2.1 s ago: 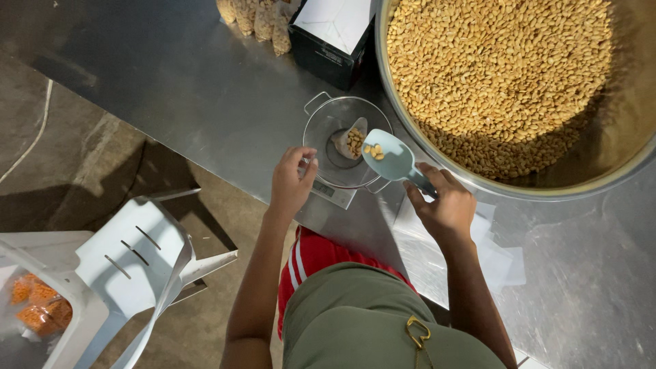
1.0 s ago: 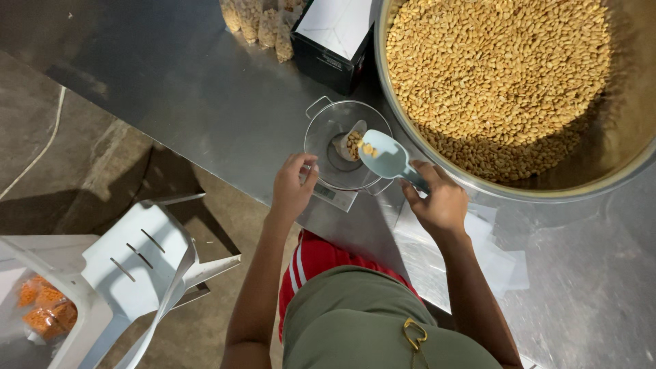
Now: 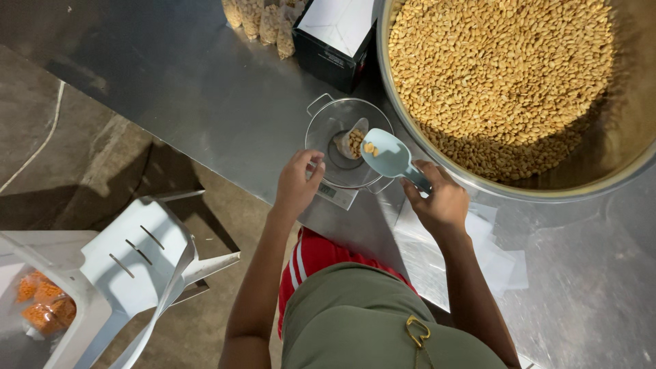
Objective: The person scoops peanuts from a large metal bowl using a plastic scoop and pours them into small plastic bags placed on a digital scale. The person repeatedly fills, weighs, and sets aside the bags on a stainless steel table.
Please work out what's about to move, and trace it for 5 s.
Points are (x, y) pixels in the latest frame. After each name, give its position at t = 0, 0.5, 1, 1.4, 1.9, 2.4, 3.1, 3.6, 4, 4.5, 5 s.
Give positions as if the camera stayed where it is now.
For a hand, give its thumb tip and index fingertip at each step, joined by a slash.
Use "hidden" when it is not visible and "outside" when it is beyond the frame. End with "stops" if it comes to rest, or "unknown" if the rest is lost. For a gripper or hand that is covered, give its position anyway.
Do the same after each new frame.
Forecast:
light blue plastic scoop: (392, 157) (393, 153) (456, 179) (483, 222) (451, 226) (369, 186) (365, 146) (365, 151) (401, 165) (518, 330) (512, 356)
small clear bag of peanuts: (353, 140) (353, 140) (353, 140) (357, 134) (364, 128) (254, 125) outside outside outside hidden hidden
left hand: (323, 164)/(322, 156) (323, 166)/(323, 159) (360, 169)/(357, 152) (375, 157)/(360, 134) (352, 112)/(347, 113) (242, 119)/(243, 117) outside outside outside (414, 224)/(415, 222) (445, 222)/(445, 212)
right hand: (403, 181)/(415, 165) (404, 177)/(417, 160) (462, 209)/(477, 197) (485, 248)/(500, 241) (455, 253)/(469, 245) (373, 214)/(389, 205) (364, 172)/(383, 167) (364, 175)/(383, 168) (396, 197)/(412, 191) (497, 353)/(513, 358) outside

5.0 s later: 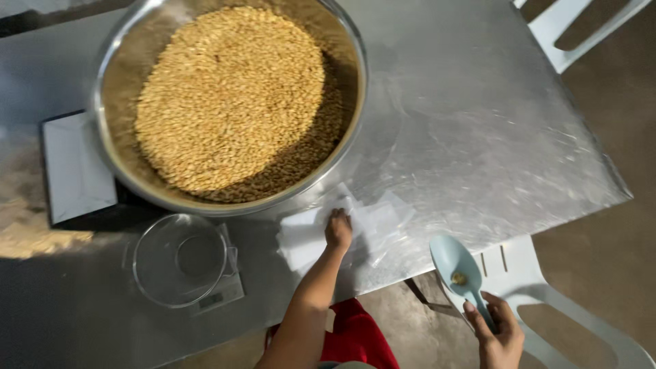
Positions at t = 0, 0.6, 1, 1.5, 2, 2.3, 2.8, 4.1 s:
light blue plastic scoop: (459, 274) (344, 130) (289, 151) (307, 141) (303, 141) (302, 142) (301, 148) (320, 87)
small clear bag of peanuts: (333, 220) (300, 286) (288, 294) (291, 293) (283, 303) (276, 289) (282, 270) (261, 180)
left hand: (350, 212)/(343, 206) (285, 259)/(289, 265) (282, 295)/(284, 282) (291, 294)/(286, 293) (277, 310)/(277, 302) (278, 300)/(271, 301) (290, 271)/(278, 259) (254, 195)/(245, 168)
right hand: (468, 306)/(478, 295) (363, 145)/(369, 130) (303, 151)/(304, 141) (323, 155)/(329, 139) (321, 156)/(326, 141) (321, 156)/(326, 140) (324, 159)/(322, 148) (363, 86)/(352, 73)

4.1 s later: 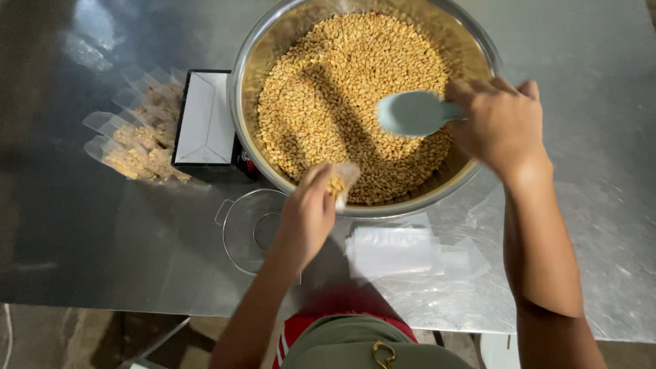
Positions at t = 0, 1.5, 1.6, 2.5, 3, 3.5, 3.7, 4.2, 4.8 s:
light blue plastic scoop: (418, 113) (389, 192) (385, 193) (387, 131) (386, 149) stops
small clear bag of peanuts: (340, 184) (345, 212) (343, 210) (342, 237) (310, 242) (263, 219) (265, 218) (270, 218) (276, 211)
left hand: (329, 196)/(329, 170) (348, 219)/(344, 196) (351, 215)/(347, 192) (340, 256)/(340, 230) (296, 253)/(298, 225) (259, 225)/(253, 207) (258, 225)/(253, 206) (261, 218)/(260, 206) (269, 215)/(260, 213)
right hand: (463, 124)/(454, 108) (426, 193)/(411, 184) (419, 194)/(405, 180) (396, 151)/(410, 137) (396, 166)/(408, 154) stops

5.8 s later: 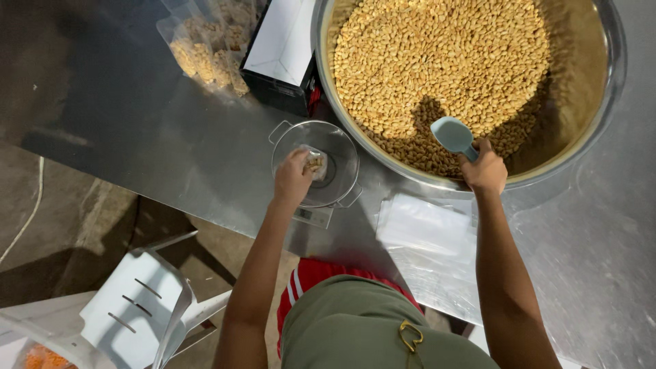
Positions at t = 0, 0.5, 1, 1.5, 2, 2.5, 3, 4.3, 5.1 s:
light blue plastic scoop: (454, 137) (454, 136) (454, 131) (451, 130) (446, 138) (433, 153) (427, 151) (405, 222) (402, 211)
left hand: (307, 168)/(306, 150) (304, 167)/(303, 154) (312, 255)/(310, 242) (319, 243)/(318, 235) (295, 180)/(290, 172) (303, 194)/(302, 186) (328, 190)/(328, 182) (390, 245)/(394, 237) (308, 157)/(306, 151)
right hand: (459, 157)/(477, 146) (458, 156)/(475, 148) (457, 149)/(475, 142) (459, 147)/(474, 142) (455, 152)/(466, 145) (446, 167)/(451, 151) (441, 163)/(446, 147) (425, 238)/(429, 221) (422, 233)/(428, 215)

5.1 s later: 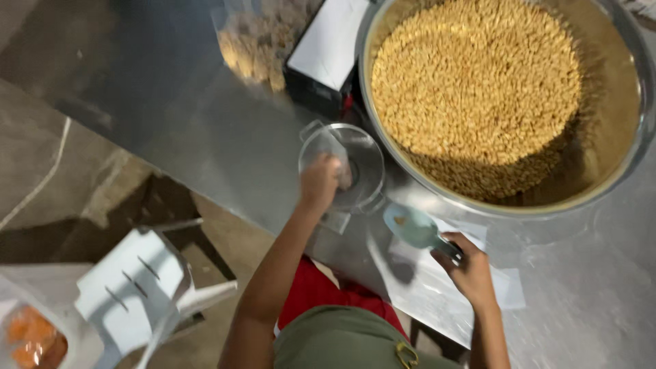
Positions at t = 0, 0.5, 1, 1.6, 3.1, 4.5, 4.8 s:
light blue plastic scoop: (418, 230) (404, 213) (391, 198) (378, 191) (512, 249) (502, 159) (501, 147)
small clear bag of peanuts: (334, 161) (213, 89) outside outside hidden (266, 1) (266, 1)
small clear bag of peanuts: hidden hidden hidden hidden (410, 229) (407, 141) (409, 129)
left hand: (335, 161)/(334, 155) (221, 55)/(223, 54) outside outside (411, 234)/(406, 232) (451, 153)/(456, 140) (456, 151)/(457, 135)
right hand: (435, 254)/(443, 238) (407, 243)/(423, 234) (386, 227)/(406, 219) (376, 218)/(397, 210) (514, 279)/(532, 272) (520, 180)/(531, 165) (522, 165)/(530, 148)

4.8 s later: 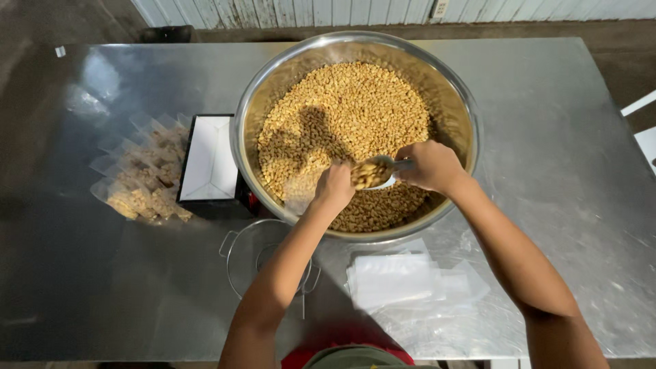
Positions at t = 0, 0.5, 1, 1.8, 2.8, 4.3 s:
light blue plastic scoop: (375, 172) (396, 149) (326, 201) (376, 179) (409, 175) (371, 187)
small clear bag of peanuts: (306, 190) (317, 180) (298, 180) (338, 193) (349, 195) (338, 290)
left hand: (353, 186)/(346, 174) (312, 182)/(318, 159) (288, 186)/(293, 165) (345, 192)/(344, 174) (339, 198)/(348, 171) (332, 294)/(333, 270)
right hand: (397, 178)/(396, 161) (412, 147)/(409, 145) (335, 207)/(330, 196) (401, 179)/(399, 163) (432, 195)/(428, 180) (387, 198)/(390, 187)

